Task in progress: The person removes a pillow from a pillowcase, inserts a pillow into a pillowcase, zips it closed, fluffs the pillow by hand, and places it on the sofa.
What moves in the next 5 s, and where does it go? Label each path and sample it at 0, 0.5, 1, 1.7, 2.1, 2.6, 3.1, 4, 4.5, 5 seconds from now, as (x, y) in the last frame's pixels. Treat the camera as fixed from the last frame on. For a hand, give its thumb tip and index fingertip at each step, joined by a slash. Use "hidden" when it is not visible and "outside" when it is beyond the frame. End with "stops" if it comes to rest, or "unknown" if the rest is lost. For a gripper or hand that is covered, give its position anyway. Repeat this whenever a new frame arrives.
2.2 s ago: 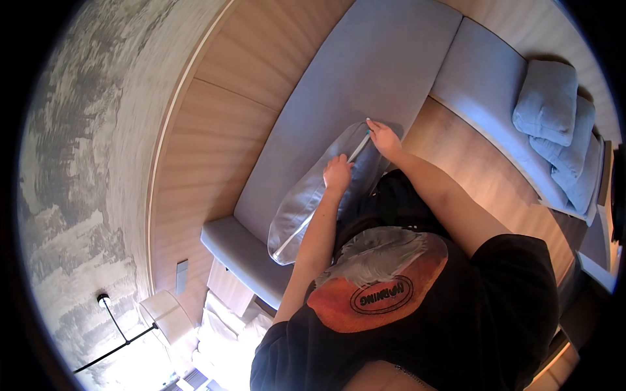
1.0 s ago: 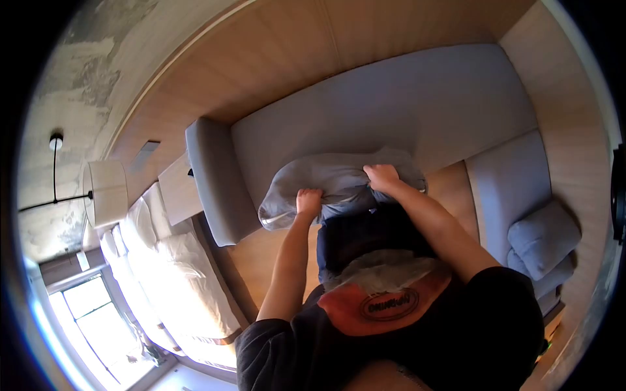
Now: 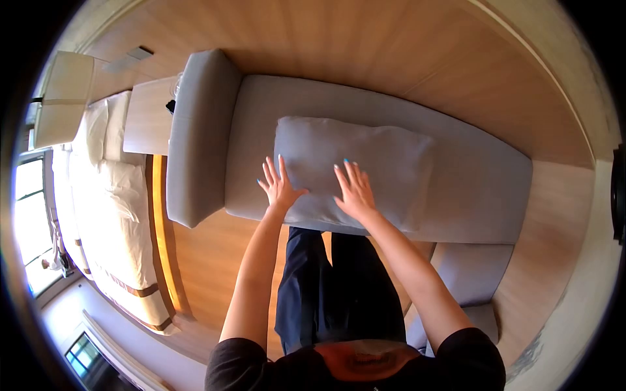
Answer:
gray zippered pillow: (352, 171) (345, 169) (338, 165) (324, 161) (349, 159) (348, 168) (355, 168) (341, 169) (354, 157) (358, 194)
left hand: (306, 194)/(279, 159) (325, 180)/(312, 163) (321, 156)/(313, 146) (293, 185)/(294, 192) (314, 141)/(314, 150) (332, 168)/(331, 161) (333, 163)/(328, 163) (322, 200)/(318, 202) (320, 148)/(319, 148) (326, 221)/(327, 214)
right hand: (339, 195)/(340, 172) (332, 175)/(334, 176) (322, 155)/(321, 151) (327, 194)/(334, 194) (323, 147)/(324, 146) (344, 188)/(344, 190) (334, 169)/(334, 167) (326, 203)/(330, 207) (323, 157)/(325, 156) (326, 223)/(332, 212)

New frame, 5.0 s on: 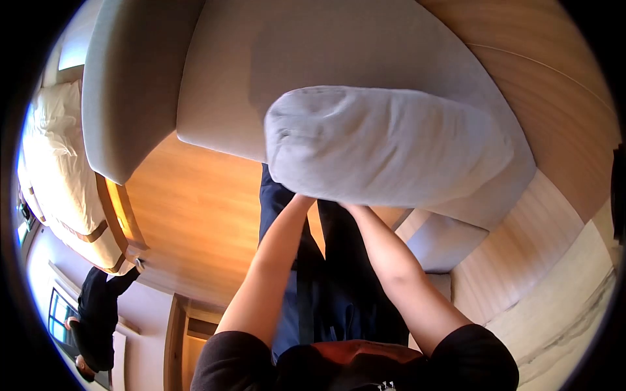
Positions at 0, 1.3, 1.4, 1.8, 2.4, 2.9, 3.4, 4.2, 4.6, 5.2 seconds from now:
gray zippered pillow: (383, 145) (396, 120) (388, 110) (386, 111) (400, 115) (399, 129) (397, 110) (408, 122) (400, 109) (400, 121)
left hand: (328, 172)/(329, 158) (374, 83)/(368, 68) (367, 67)/(358, 59) (363, 27)/(352, 28) (367, 75)/(358, 83) (390, 138)/(379, 136) (393, 70)/(385, 59) (370, 161)/(356, 172) (375, 79)/(373, 73) (381, 141)/(374, 143)
right hand: (329, 177)/(339, 161) (376, 99)/(377, 99) (370, 79)/(372, 83) (374, 11)/(374, 12) (413, 88)/(419, 96) (405, 135)/(404, 137) (411, 74)/(411, 77) (389, 175)/(394, 182) (397, 76)/(402, 72) (383, 141)/(381, 140)

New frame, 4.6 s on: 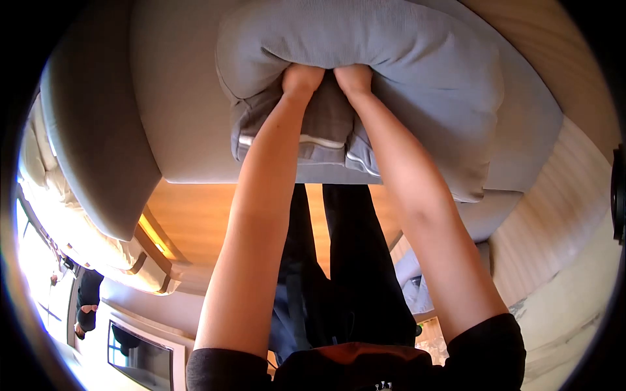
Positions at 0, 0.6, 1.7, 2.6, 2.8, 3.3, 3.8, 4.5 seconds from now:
gray zippered pillow: (362, 88) (361, 106) (384, 101) (391, 123) (406, 141) (422, 160) (397, 281) (352, 331)
left hand: (316, 67)/(315, 59) (338, 138)/(327, 145) (364, 98)/(357, 94) (315, 215)/(308, 212) (316, 235)/(308, 228) (373, 236)/(374, 209) (363, 299)/(509, 252) (349, 321)/(369, 294)
right hand: (334, 55)/(345, 46) (350, 133)/(348, 131) (428, 124)/(425, 127) (445, 183)/(449, 184) (478, 161)/(483, 156) (459, 190)/(457, 181) (408, 306)/(399, 299) (374, 344)/(407, 349)

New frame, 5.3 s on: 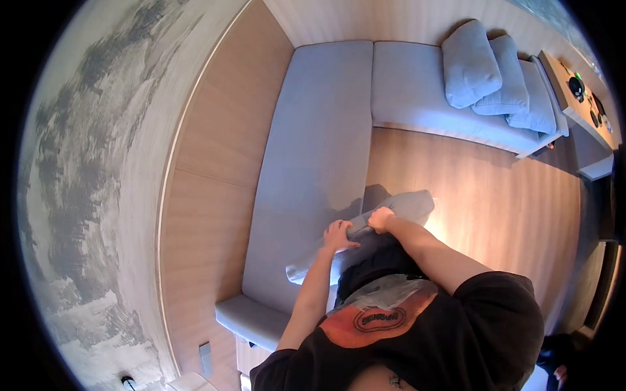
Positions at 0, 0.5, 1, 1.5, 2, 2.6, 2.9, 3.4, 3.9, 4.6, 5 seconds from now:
gray zippered pillow: (358, 233) (401, 191) (431, 157) (410, 86) (405, 44) (430, 31) (449, 32) (446, 32) (443, 38) (447, 43) (451, 49)
left hand: (356, 247)/(348, 223) (376, 200)/(372, 190) (415, 151)/(414, 147) (394, 71)/(395, 70) (398, 40)/(407, 29) (434, 36)/(441, 29) (452, 41)/(460, 37) (449, 46)/(456, 39) (426, 70)/(439, 69) (454, 80)/(462, 76) (481, 115)/(488, 114)
right hand: (379, 229)/(377, 225) (424, 194)/(421, 191) (453, 174)/(451, 173) (432, 95)/(431, 95) (417, 55)/(421, 56) (443, 40)/(448, 43) (463, 44)/(468, 50) (466, 51)/(471, 61) (446, 84)/(449, 90) (461, 119)/(461, 123) (486, 159)/(484, 162)

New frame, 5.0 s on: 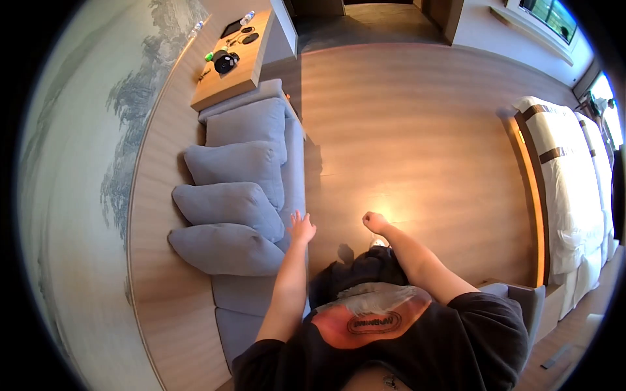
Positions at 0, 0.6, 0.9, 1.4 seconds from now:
left hand: (312, 227)/(306, 216) (269, 241)/(268, 233) (256, 235)/(257, 234) (321, 228)/(323, 227)
right hand: (363, 220)/(364, 220) (349, 216)/(351, 217) (332, 235)/(331, 236) (376, 277)/(377, 275)

